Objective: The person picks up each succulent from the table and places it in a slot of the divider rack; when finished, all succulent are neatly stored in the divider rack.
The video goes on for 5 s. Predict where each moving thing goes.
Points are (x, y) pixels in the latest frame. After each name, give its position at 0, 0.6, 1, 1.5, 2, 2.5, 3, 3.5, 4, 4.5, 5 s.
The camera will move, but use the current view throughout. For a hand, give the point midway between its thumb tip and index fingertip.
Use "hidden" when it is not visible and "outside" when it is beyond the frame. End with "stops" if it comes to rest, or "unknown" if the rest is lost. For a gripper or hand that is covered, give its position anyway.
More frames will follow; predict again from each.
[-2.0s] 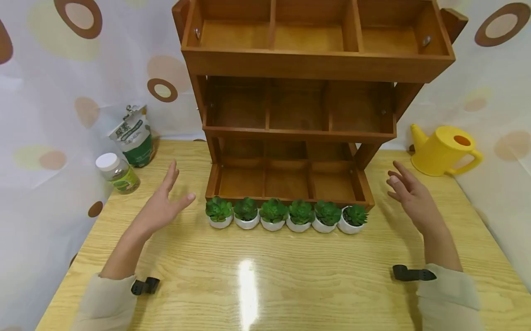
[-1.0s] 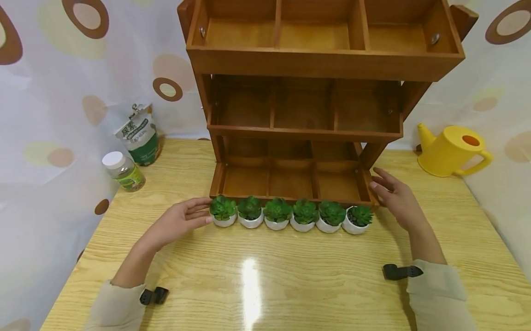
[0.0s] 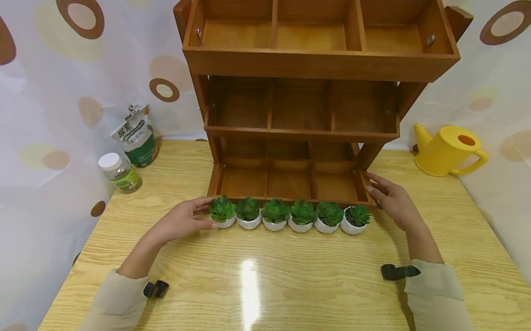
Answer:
green succulent in white pot: (222, 212) (222, 213) (221, 213) (216, 212) (214, 188) (225, 175) (231, 172) (241, 174) (243, 176) stops
left hand: (224, 209) (227, 210) (227, 210) (220, 208) (215, 185) (227, 174) (233, 171) (243, 172) (245, 174) stops

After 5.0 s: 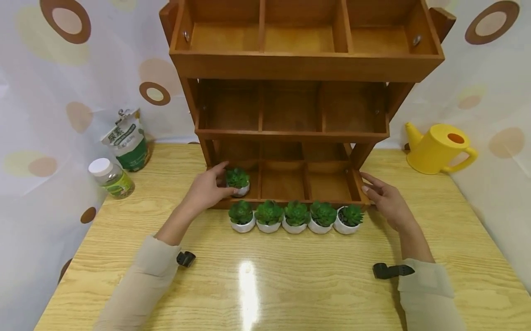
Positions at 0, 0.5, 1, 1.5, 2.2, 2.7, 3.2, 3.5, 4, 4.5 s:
green succulent in white pot: (241, 217) (241, 217) (241, 217) (241, 217) (243, 219) (241, 220) (246, 202) (252, 191) (260, 180) (267, 176)
left hand: (241, 176) (234, 185) (233, 206) (240, 213) (252, 215) (249, 217) (253, 200) (260, 190) (267, 179) (273, 175)

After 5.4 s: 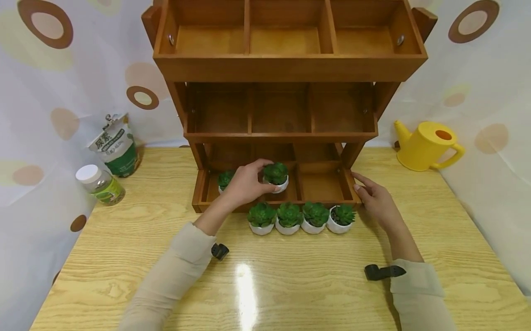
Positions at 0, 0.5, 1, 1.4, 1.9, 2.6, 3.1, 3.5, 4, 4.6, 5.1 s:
left hand: (282, 175) (286, 177) (288, 181) (289, 179) (285, 176) (265, 188) (252, 202) (252, 217) (264, 215) (268, 218) (269, 220)

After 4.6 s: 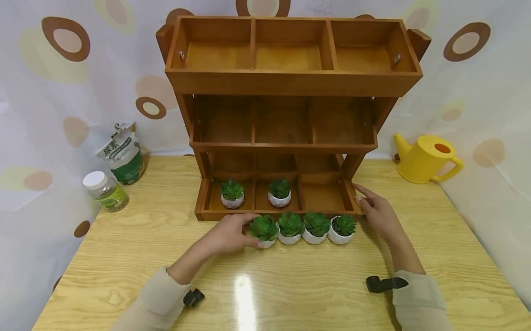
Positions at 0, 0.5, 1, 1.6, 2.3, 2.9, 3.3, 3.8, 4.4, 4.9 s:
green succulent in white pot: (264, 231) (263, 232) (264, 219) (278, 198) (288, 191) (301, 191) (314, 192) (327, 186) (332, 192) (330, 193)
left hand: (269, 227) (271, 229) (268, 215) (281, 197) (289, 189) (304, 189) (317, 188) (330, 180) (334, 187) (333, 188)

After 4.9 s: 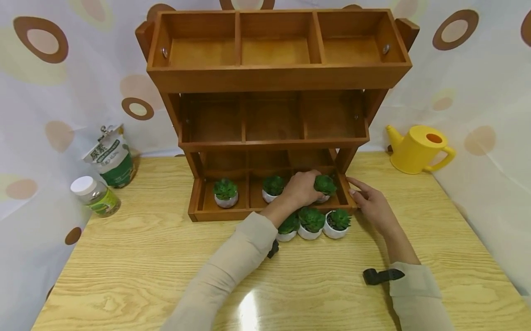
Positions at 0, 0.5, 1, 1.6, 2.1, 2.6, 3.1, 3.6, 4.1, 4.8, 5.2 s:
green succulent in white pot: (288, 227) (288, 227) (288, 227) (288, 227) (288, 227) (288, 227) (286, 229) (288, 232) (287, 233) (275, 211) (263, 187)
left hand: (327, 183) (325, 181) (303, 186) (279, 213) (280, 224) (286, 219) (289, 223) (295, 229) (295, 228) (280, 206) (268, 185)

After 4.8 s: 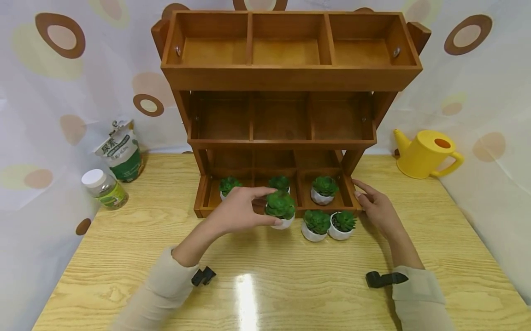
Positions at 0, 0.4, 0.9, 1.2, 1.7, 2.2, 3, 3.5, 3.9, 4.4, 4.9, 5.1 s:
green succulent in white pot: (280, 210) (270, 185) (237, 139) (226, 126) (218, 115) (223, 120) (222, 123) stops
left hand: (286, 205) (275, 184) (242, 140) (231, 126) (225, 115) (231, 120) (233, 123) (233, 124) (263, 175) (303, 224) (313, 222) (315, 220)

